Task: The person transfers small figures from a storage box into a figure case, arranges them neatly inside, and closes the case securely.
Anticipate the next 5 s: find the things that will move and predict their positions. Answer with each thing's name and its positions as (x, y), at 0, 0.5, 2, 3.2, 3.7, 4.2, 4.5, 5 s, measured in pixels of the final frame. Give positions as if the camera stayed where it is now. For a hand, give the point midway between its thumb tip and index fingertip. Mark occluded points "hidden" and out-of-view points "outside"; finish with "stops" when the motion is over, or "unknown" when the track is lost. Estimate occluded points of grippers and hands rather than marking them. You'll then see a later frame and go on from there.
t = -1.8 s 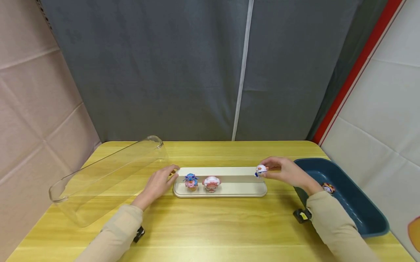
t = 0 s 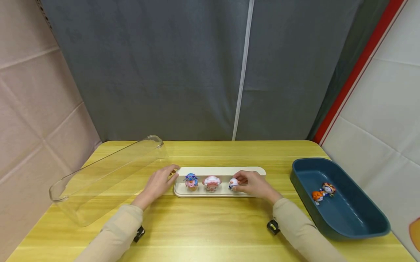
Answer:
right hand: (233, 186) (230, 186) (244, 179) (296, 163) (312, 163) (328, 167) (332, 172) (332, 181)

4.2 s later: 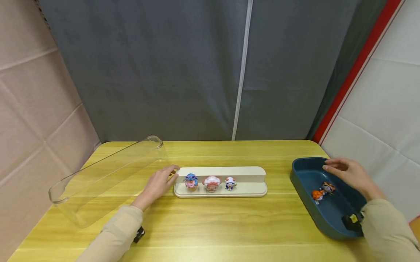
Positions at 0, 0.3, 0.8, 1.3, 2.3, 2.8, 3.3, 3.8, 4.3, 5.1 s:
small figure with brown and gold hat: (327, 188) (327, 188) (327, 188) (327, 188) (326, 186) (325, 180) (323, 173) (313, 165) (299, 162) (273, 170)
right hand: (328, 166) (332, 171) (332, 180) (329, 187) (329, 187) (329, 178) (326, 171) (317, 163) (301, 160) (274, 168)

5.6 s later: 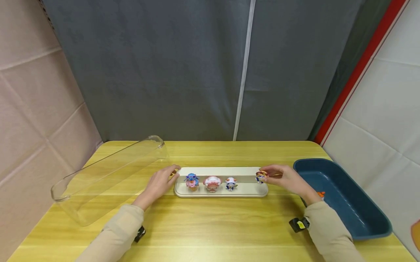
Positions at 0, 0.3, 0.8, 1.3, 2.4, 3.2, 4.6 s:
small figure with brown and gold hat: (261, 177) (256, 179) (249, 183) stops
right hand: (262, 176) (257, 178) (249, 182) (247, 184) (248, 183) (263, 169) (322, 161)

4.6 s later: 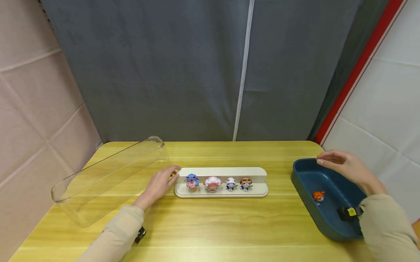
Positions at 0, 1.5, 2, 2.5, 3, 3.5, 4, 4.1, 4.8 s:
small figure with bright orange hat: (319, 197) (318, 197) (318, 197) (318, 197) (318, 194) (317, 186) (314, 176) (313, 175) (294, 172)
right hand: (321, 161) (323, 193) (321, 196) (320, 197) (320, 193) (319, 183) (315, 174) (314, 173) (294, 169)

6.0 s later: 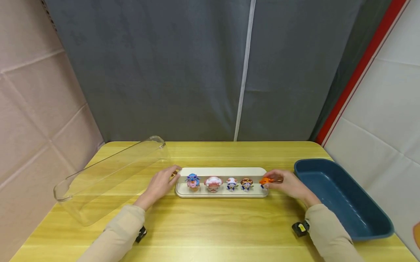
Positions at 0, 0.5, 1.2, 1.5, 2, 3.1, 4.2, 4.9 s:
left hand: (180, 174) (180, 174) (180, 174) (180, 174) (180, 174) (168, 159) (127, 163) (126, 164)
right hand: (265, 183) (262, 185) (262, 184) (262, 184) (266, 184) (267, 193) stops

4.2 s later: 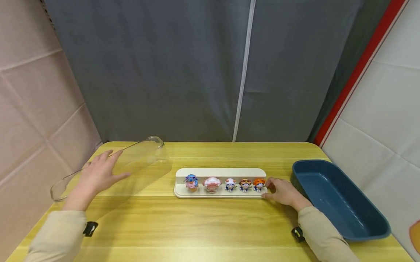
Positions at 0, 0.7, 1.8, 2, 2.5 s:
clear plastic display case cover: (112, 180) (112, 179) (110, 177) (110, 170) hidden

